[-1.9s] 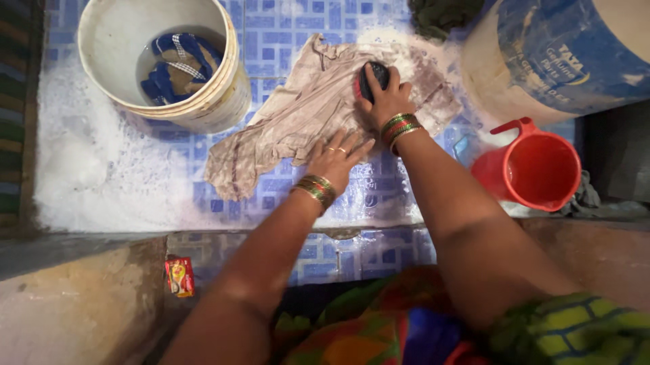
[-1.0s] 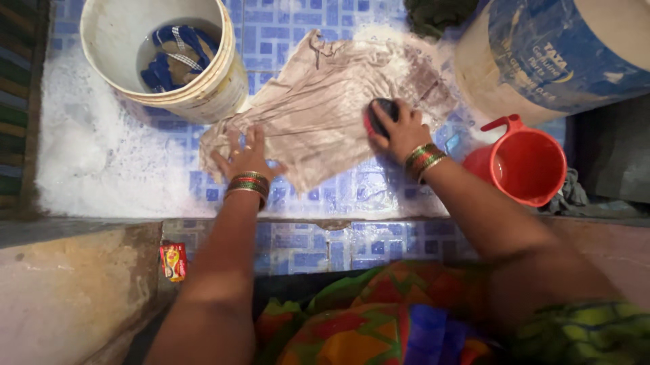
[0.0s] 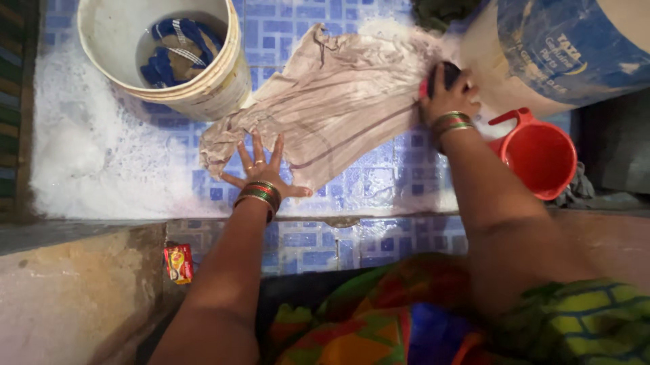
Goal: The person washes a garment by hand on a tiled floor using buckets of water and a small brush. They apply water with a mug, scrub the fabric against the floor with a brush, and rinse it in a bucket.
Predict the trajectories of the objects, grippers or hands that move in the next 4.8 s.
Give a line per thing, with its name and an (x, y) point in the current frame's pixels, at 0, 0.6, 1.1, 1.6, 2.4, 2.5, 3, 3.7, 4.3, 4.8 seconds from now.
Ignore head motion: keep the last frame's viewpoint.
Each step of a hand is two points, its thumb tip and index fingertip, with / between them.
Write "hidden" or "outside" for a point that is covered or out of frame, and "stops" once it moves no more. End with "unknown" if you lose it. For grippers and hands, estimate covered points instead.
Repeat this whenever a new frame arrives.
beige wet garment: (325, 106) (327, 109) (331, 110) (333, 106) (335, 105) (335, 104) (392, 90) (378, 110) (380, 103) (388, 105)
black and red scrub brush: (440, 81) (417, 91) (443, 91) (455, 95) (294, 177) (335, 122) (349, 122) (312, 166) (294, 182) (298, 168)
left hand: (312, 200)/(281, 136) (309, 203)/(279, 139) (308, 205)/(279, 140) (308, 205)/(281, 139) (303, 203)/(278, 138) (304, 204)/(275, 140) (301, 193)/(270, 138) (293, 206)/(272, 136) stops
right hand: (413, 97)/(433, 66) (383, 111)/(398, 83) (409, 109)/(429, 78) (421, 109)/(439, 80) (310, 185)/(296, 161) (331, 142)/(324, 116) (345, 149)/(340, 111) (319, 199)/(302, 167) (304, 183)/(286, 165) (309, 176)/(292, 153)

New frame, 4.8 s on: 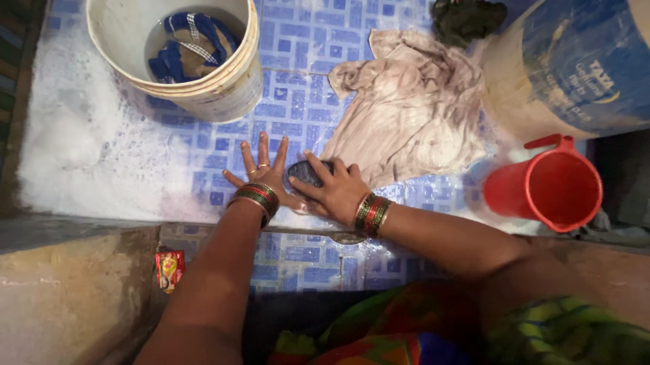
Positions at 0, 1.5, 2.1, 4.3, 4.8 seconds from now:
beige wet garment: (406, 117) (414, 105) (418, 97) (406, 92) (408, 95)
black and red scrub brush: (310, 175) (320, 157) (317, 173) (430, 81) (416, 89)
left hand: (305, 212)/(285, 139) (306, 203)/(284, 138) (305, 204)/(284, 137) (306, 196)/(283, 137) (305, 196)/(283, 140)
right hand: (320, 184)/(304, 159) (317, 168)/(295, 149) (334, 185)/(315, 163) (415, 96)/(421, 61) (404, 109)/(411, 75)

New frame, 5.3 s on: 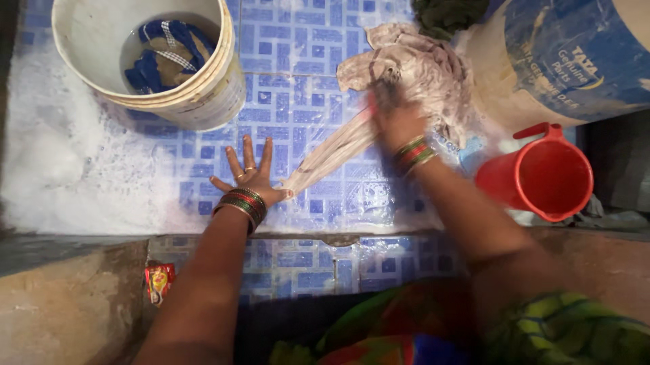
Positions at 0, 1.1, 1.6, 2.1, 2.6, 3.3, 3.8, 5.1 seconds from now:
beige wet garment: (398, 91) (332, 128) (316, 134) (329, 129) (332, 133) (322, 144) (320, 136) (325, 133)
black and red scrub brush: (384, 97) (401, 117) (325, 144) (278, 182) (273, 182) (376, 110) (333, 134) (435, 73)
left hand: (292, 198)/(268, 142) (316, 190)/(298, 147) (289, 213)/(260, 152) (286, 222)/(264, 148) (288, 229)/(265, 149) (287, 234)/(264, 154) (286, 230)/(264, 151) (286, 228)/(263, 149)
right hand: (377, 125)/(369, 88) (388, 141)/(393, 109) (319, 171)/(314, 135) (289, 196)/(282, 162) (293, 193)/(285, 162) (368, 130)/(369, 93) (328, 156)/(316, 124) (409, 82)/(422, 60)

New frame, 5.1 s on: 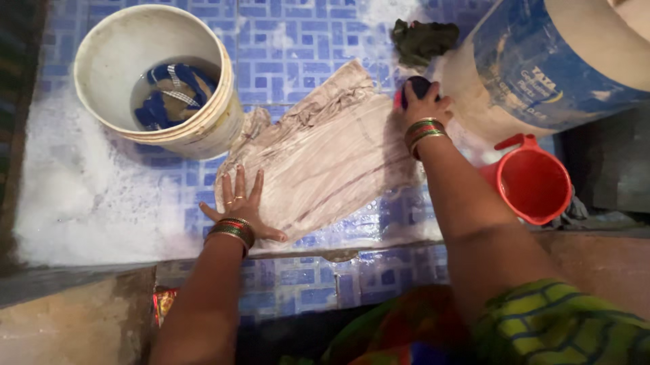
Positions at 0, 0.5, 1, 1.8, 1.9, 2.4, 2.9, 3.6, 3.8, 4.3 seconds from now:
beige wet garment: (317, 152) (313, 151) (309, 154) (297, 148) (301, 147) (301, 144) (298, 146) (297, 151) (296, 144) (297, 142)
black and red scrub brush: (413, 93) (392, 121) (365, 114) (411, 110) (431, 105) (428, 107) (405, 112) (425, 115) (270, 198) (302, 147)
left hand: (284, 242)/(260, 169) (286, 238)/(259, 170) (287, 230)/(256, 169) (278, 228)/(256, 185) (277, 220)/(257, 183) (280, 214)/(260, 182) (276, 215)/(258, 179) (278, 222)/(257, 181) stops
right hand: (391, 103)/(401, 83) (380, 142)/(382, 109) (353, 136)/(353, 106) (399, 128)/(404, 99) (406, 115)/(419, 89) (400, 123)/(412, 96) (391, 132)/(400, 102) (400, 124)/(419, 98) (285, 205)/(285, 170) (297, 170)/(286, 143)

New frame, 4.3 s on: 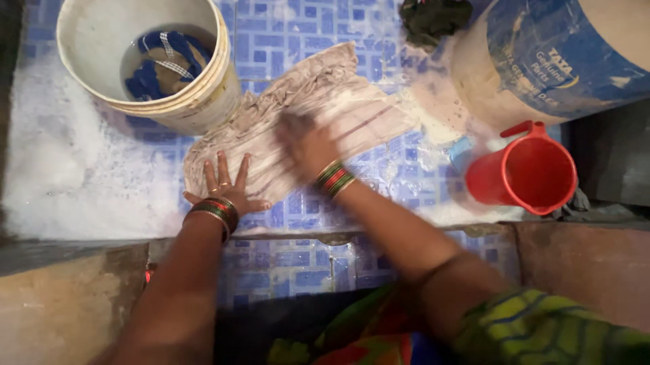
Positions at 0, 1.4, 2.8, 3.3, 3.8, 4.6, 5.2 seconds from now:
beige wet garment: (289, 124) (285, 130) (292, 132) (296, 121) (322, 134) stops
black and red scrub brush: (295, 129) (370, 97) (341, 117) (366, 83) (453, 124) (411, 94) (351, 102)
left hand: (271, 209)/(248, 159) (273, 218)/(244, 155) (277, 218)/(249, 151) (280, 215)/(258, 147) (304, 202)/(296, 168) (290, 228)/(259, 165) (290, 228)/(261, 161)
right hand: (289, 153)/(278, 124) (358, 117)/(362, 84) (339, 140)/(327, 115) (352, 102)/(363, 71) (432, 135)/(450, 113) (394, 104)/(404, 81) (337, 128)/(340, 97)

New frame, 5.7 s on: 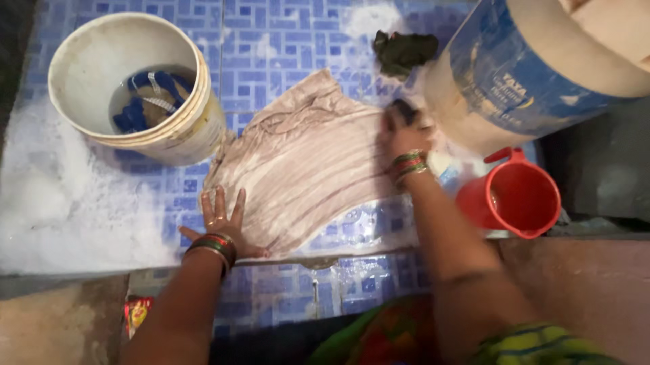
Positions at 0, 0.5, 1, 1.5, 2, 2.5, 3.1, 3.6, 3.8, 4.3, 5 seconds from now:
beige wet garment: (303, 164) (304, 159) (302, 159) (302, 157) (300, 154) (308, 152) (307, 148) (304, 152) (303, 156) (307, 159) (310, 157)
black and red scrub brush: (399, 116) (406, 111) (395, 112) (359, 115) (314, 131) (269, 183) (290, 158) (258, 188) (388, 111) (329, 127) (408, 111)
right hand: (383, 125)/(391, 107) (386, 128)/(396, 101) (382, 128)/(390, 100) (354, 138)/(356, 109) (318, 150)/(308, 128) (281, 211)/(261, 194) (291, 181)/(284, 160) (274, 206)/(262, 187) (376, 129)/(382, 104) (328, 150)/(321, 124) (392, 128)/(404, 105)

